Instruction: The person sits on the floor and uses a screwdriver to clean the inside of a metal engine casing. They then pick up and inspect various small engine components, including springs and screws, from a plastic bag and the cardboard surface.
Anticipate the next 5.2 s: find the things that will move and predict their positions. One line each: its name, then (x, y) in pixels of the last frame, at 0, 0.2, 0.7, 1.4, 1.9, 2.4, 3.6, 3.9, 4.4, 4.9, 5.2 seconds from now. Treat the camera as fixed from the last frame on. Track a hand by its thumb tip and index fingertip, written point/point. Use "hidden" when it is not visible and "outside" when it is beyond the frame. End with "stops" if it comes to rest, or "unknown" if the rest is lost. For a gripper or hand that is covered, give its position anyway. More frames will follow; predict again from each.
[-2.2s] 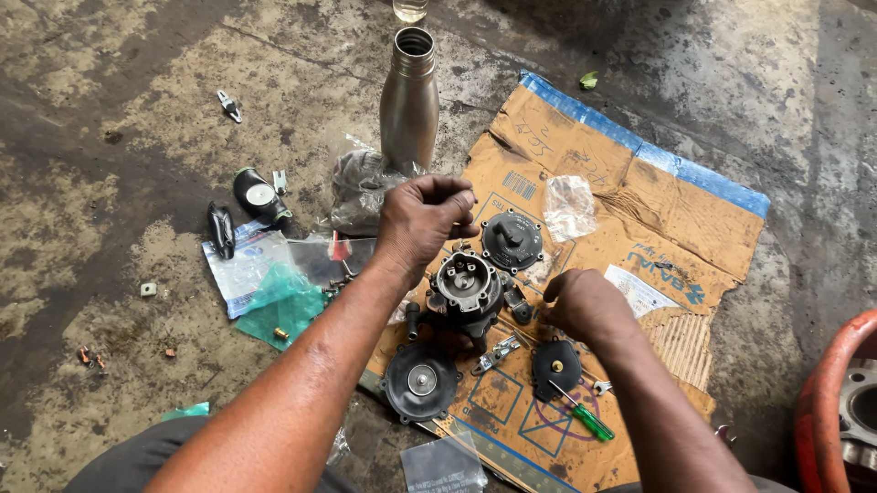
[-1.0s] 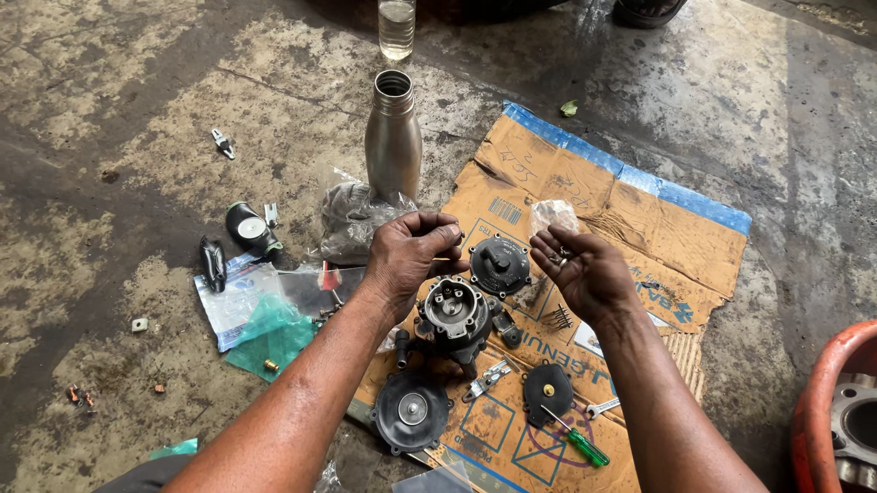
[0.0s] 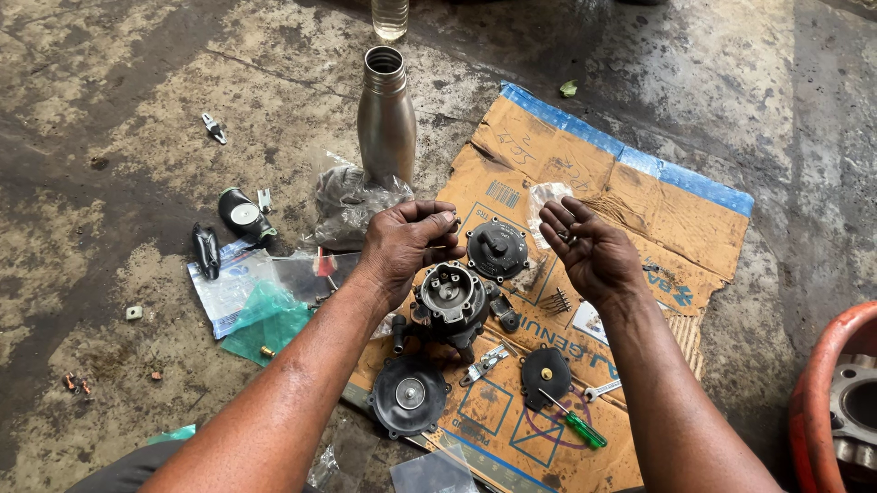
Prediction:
small dark screw: (456, 222) (453, 224) (412, 237) (392, 227) (415, 232) (347, 120) hidden hidden (492, 247) (495, 250) (499, 248)
left hand: (449, 215)/(453, 214) (446, 219)/(446, 215) (416, 245)/(415, 237) (386, 225)/(384, 221) (406, 227)/(407, 221) (333, 121)/(352, 106) (273, 65)/(293, 83) (438, 159)/(437, 161) (482, 244)/(488, 249) stops
right hand: (577, 224)/(565, 200) (569, 227)/(561, 207) (502, 290)/(497, 285) (505, 280)/(500, 271) (446, 256)/(439, 229) (477, 235)/(478, 218) (285, 297)/(293, 283) (431, 258)/(424, 248) (532, 248)/(519, 243) (528, 245)/(515, 232) (520, 247)/(510, 241)

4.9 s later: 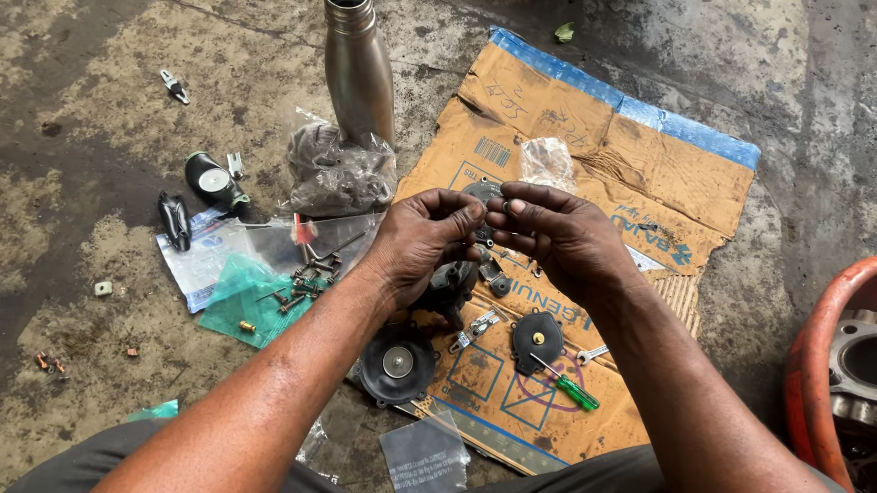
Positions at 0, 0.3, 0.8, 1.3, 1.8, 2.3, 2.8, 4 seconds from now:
small dark screw: (485, 210) (489, 207) (490, 203) (488, 203) (486, 204) (478, 196) stops
left hand: (475, 207)/(476, 209) (476, 207)/(481, 212) (477, 202)/(484, 211) (478, 202)/(488, 206) (474, 203)/(478, 201) (460, 193)/(476, 191) (456, 181)/(488, 179) (463, 196)/(465, 202)
right hand: (520, 203)/(506, 189) (512, 205)/(501, 199) (515, 202)/(509, 190) (504, 206)/(504, 192) (496, 204)/(503, 196) (500, 197)/(501, 196) (465, 231)/(465, 213) (471, 207)/(473, 203)

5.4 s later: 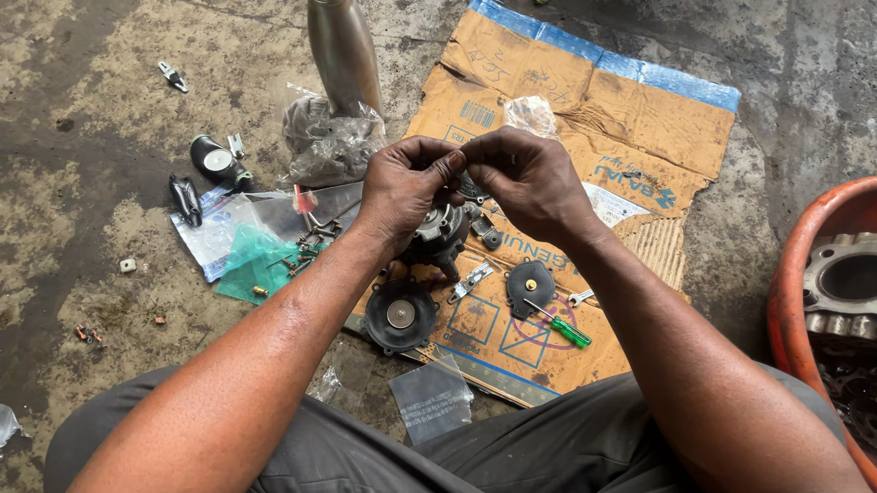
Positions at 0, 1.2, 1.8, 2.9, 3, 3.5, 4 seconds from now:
small dark screw: (460, 159) (491, 170) (529, 217) hidden hidden hidden hidden
left hand: (459, 156)/(460, 156) (484, 165)/(507, 163) (447, 132)/(451, 142) (469, 168)/(476, 162) (475, 170)/(482, 161) (471, 162)/(470, 155) (465, 154)/(465, 150)
right hand: (468, 171)/(462, 158) (486, 184)/(487, 171) (536, 217)/(538, 206) (498, 180)/(495, 172) (491, 176)/(486, 168) (497, 156)/(492, 147) (484, 165)/(478, 156)

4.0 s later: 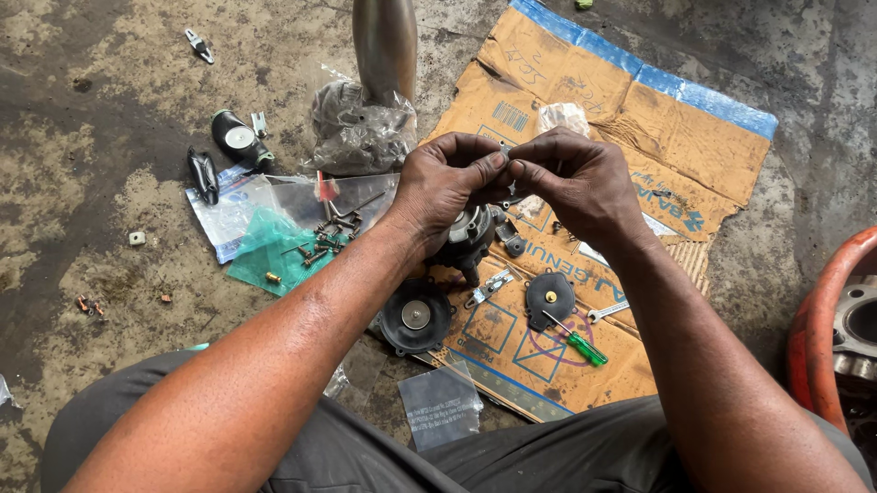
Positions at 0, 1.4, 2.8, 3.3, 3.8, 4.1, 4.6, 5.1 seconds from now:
small slotted metal lever: (493, 285) (493, 285) (519, 175) (531, 179) (528, 153) (548, 156) (561, 155) (556, 154)
thin metal pivot pin: hidden hidden hidden (563, 167) (549, 155) stops
left hand: (499, 156)/(498, 152) (434, 88)/(433, 93) (517, 182)/(522, 170) (527, 188)/(529, 166) (520, 158)/(528, 133) (531, 161)/(531, 95) (536, 162)/(536, 90) (537, 166)/(531, 112)
right hand: (518, 170)/(512, 160) (594, 248)/(602, 250) (596, 167)/(589, 135) (571, 174)/(582, 152) (576, 158)/(566, 160) (568, 158)/(549, 168) (563, 165)/(556, 167) (563, 170)/(556, 170)

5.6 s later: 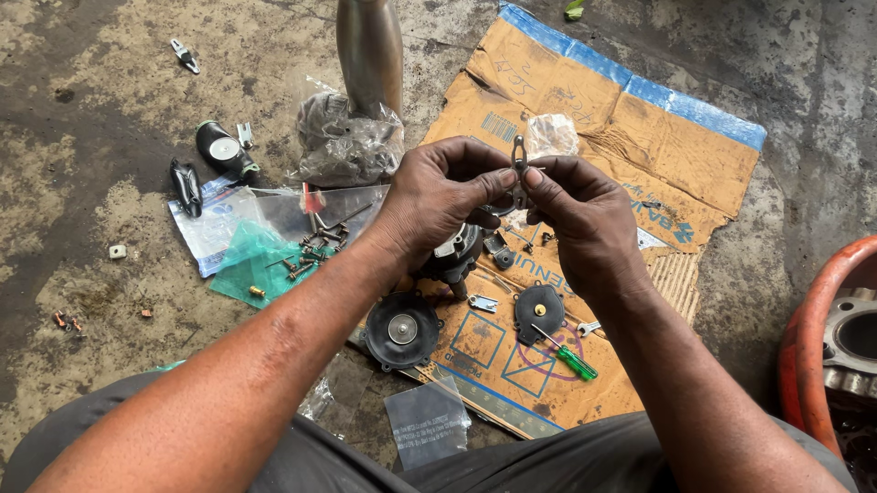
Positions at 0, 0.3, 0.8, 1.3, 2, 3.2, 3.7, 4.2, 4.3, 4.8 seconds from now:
round black metal engine casing: (451, 253) (451, 253) (451, 246) (460, 250) (459, 231) (461, 230) (551, 186) (543, 292) (537, 295) (530, 207)
small slotted metal lever: (519, 167) (526, 171) (517, 212) (502, 215) (546, 197) (564, 179) (615, 137) (518, 166) (516, 161) (536, 203)
left hand: (506, 178)/(505, 170) (431, 198)/(427, 174) (437, 225)/(431, 184) (448, 241)/(443, 210) (449, 195)/(462, 172) (418, 236)/(433, 203) (440, 148)/(495, 148) (494, 280)/(510, 243) (495, 276)/(523, 246) (484, 191)/(499, 169)
right hand: (532, 178)/(524, 172) (544, 172)/(532, 169) (526, 196)/(515, 195) (514, 205)/(504, 205) (561, 186)/(553, 187) (579, 175)/(567, 163) (631, 143)/(615, 135) (537, 171)/(528, 169) (541, 162)/(531, 156) (553, 195)/(538, 190)

